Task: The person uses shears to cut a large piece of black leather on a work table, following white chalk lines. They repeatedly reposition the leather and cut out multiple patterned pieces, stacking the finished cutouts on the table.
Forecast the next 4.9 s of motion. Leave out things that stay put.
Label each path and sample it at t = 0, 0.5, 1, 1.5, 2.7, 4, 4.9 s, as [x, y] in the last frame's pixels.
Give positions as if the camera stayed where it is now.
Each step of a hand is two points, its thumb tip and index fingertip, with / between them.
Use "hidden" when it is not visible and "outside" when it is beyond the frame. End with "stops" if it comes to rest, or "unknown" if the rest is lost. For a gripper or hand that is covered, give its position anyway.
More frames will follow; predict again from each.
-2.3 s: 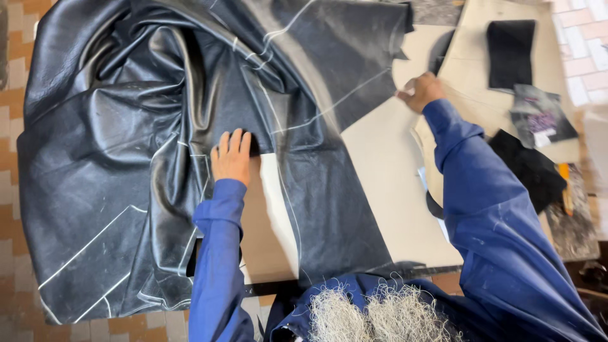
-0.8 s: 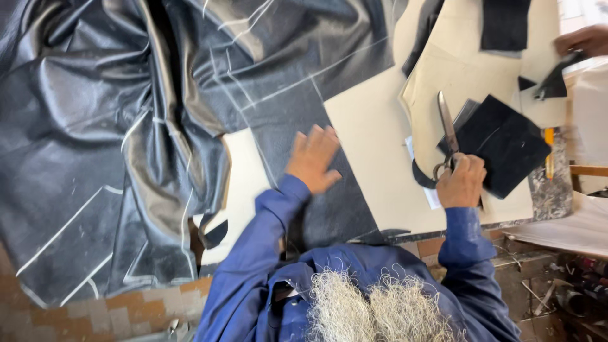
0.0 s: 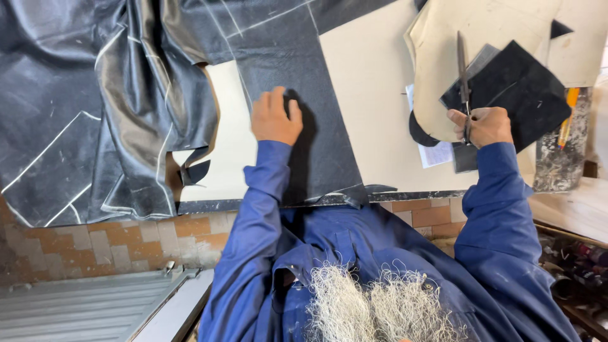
large black leather hide with chalk lines: [152, 48] [152, 48] [154, 43] [153, 38] [150, 35] [156, 37] [156, 37]
large metal shears: [465, 93] [363, 118] [353, 99] [333, 69] [332, 61] outside [323, 1]
left hand: [291, 102]/[277, 87] [323, 79]/[318, 78] [323, 64]/[318, 62] [320, 66]/[316, 60] [321, 65]/[318, 60] [331, 92]/[316, 62] [331, 93]/[316, 61]
right hand: [453, 114]/[460, 123] [370, 124]/[369, 139] [357, 102]/[359, 127] [335, 72]/[337, 100] [330, 73]/[341, 96] [364, 2]/outside [340, 14]/outside

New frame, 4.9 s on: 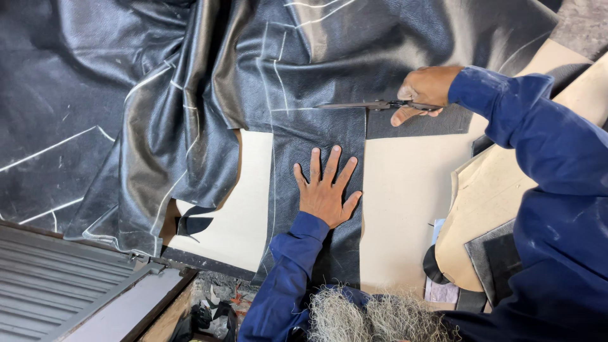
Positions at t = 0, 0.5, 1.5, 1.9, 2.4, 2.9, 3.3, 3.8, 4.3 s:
large black leather hide with chalk lines: [198, 95] [198, 95] [198, 95] [198, 95] [198, 95] [190, 97] [186, 75] [175, 75] [169, 74]
large metal shears: [382, 105] [352, 106] [331, 107] [340, 107] [351, 108] [336, 221] [276, 201] [292, 178] [288, 179]
left hand: [358, 194]/[353, 160] [358, 193]/[354, 159] [360, 194]/[355, 159] [360, 193]/[355, 159] [360, 191]/[354, 156] [294, 158]/[301, 143] [258, 126]/[264, 121] [254, 131]/[257, 126] [254, 132]/[256, 127]
right hand: [394, 127]/[426, 114] [359, 124]/[393, 116] [337, 120]/[371, 119] [343, 124]/[372, 118] [361, 129]/[392, 121] [342, 231]/[330, 247] [290, 199]/[273, 220] [287, 185]/[287, 206] [287, 186]/[283, 209]

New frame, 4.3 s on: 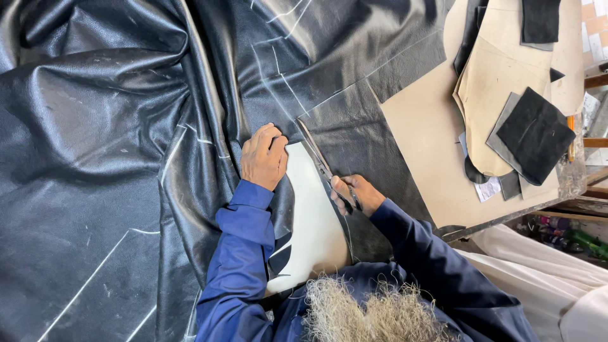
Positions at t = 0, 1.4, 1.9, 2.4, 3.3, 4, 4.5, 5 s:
large black leather hide with chalk lines: [204, 128] [217, 131] [236, 190] [310, 224] stops
large metal shears: [328, 172] [324, 168] [322, 164] [395, 248] [456, 211] [429, 223] [429, 241] [423, 237]
tapered black leather panel: hidden hidden hidden [374, 194] [461, 103] [287, 173] [320, 195] [327, 194]
left hand: [283, 147]/[285, 141] [280, 146]/[282, 141] [283, 126]/[287, 120] [347, 128]/[332, 88] [389, 133]/[350, 98] [357, 218]/[360, 211] [404, 255]/[410, 250] [410, 258]/[415, 254]
right hand: [334, 177]/[337, 199] [320, 185]/[333, 199] [313, 180]/[331, 194] [389, 265]/[394, 275] [454, 230]/[449, 236] [431, 240]/[434, 247] [438, 256]/[448, 261] [430, 254]/[432, 251]

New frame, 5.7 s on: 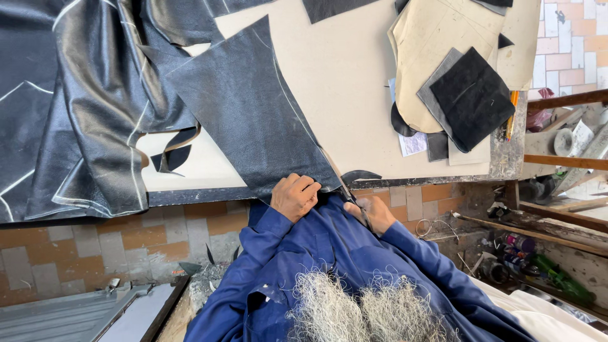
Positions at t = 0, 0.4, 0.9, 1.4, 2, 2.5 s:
large metal shears: [346, 190] [339, 184] [340, 184] [332, 167] [319, 148] [315, 150]
tapered black leather panel: [247, 112] [254, 119] [255, 121] [263, 126] stops
left hand: [314, 191]/[318, 186] [316, 204]/[321, 197] [318, 205]/[323, 198] [318, 218]/[325, 211] [316, 222]/[322, 215] [302, 222]/[308, 215]
right hand: [347, 207]/[360, 216] [336, 193]/[347, 208] [335, 196]/[345, 210] [324, 179]/[340, 192] [310, 158]/[325, 172] [307, 159]/[318, 178]

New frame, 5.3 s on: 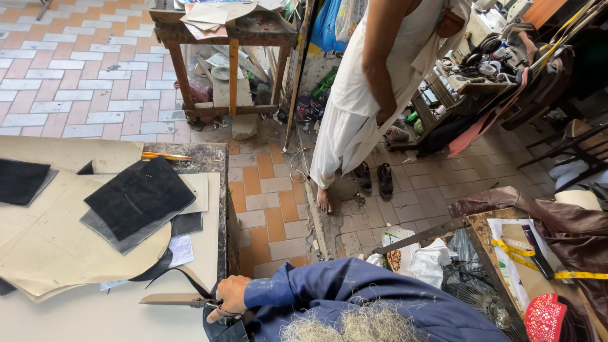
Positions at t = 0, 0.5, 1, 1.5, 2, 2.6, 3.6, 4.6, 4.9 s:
large metal shears: [198, 302] [228, 253] [351, 238] [255, 267] [188, 334] outside outside [172, 299] [185, 284]
right hand: [207, 325]/[231, 314] [255, 270]/[255, 285] [369, 257]/[342, 269] [286, 259]/[284, 281] [220, 317]/[240, 314] [189, 332]/[213, 324] outside [204, 283]/[220, 274] [210, 269]/[227, 253]

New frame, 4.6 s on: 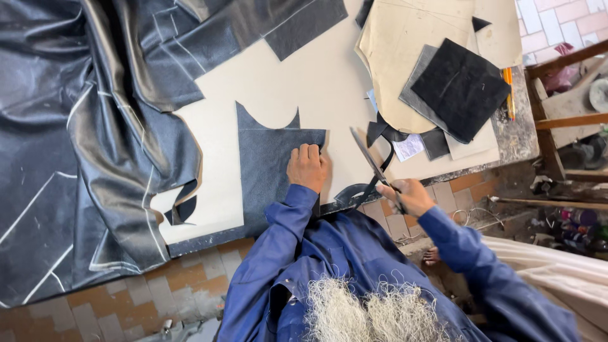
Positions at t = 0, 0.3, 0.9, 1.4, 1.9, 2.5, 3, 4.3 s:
large metal shears: [378, 173] [392, 182] [366, 166] [369, 166] [340, 155] [326, 148] [336, 129] [354, 100]
tapered black leather panel: [273, 176] [293, 182] [293, 180] [291, 181] [292, 181] [290, 183] [308, 184] [425, 99]
left hand: [324, 158]/[317, 153] [342, 187]/[340, 181] [343, 189]/[341, 184] [342, 190]/[340, 185] [342, 193]/[340, 187] [342, 193]/[340, 186] [320, 177]/[311, 168] [331, 63]/[316, 23]
right hand: [381, 187]/[389, 198] [396, 190]/[410, 199] [365, 179]/[389, 183] [368, 180]/[390, 181] [338, 169]/[364, 170] [328, 162]/[356, 163] [338, 151]/[357, 143] [482, 140]/[478, 125]

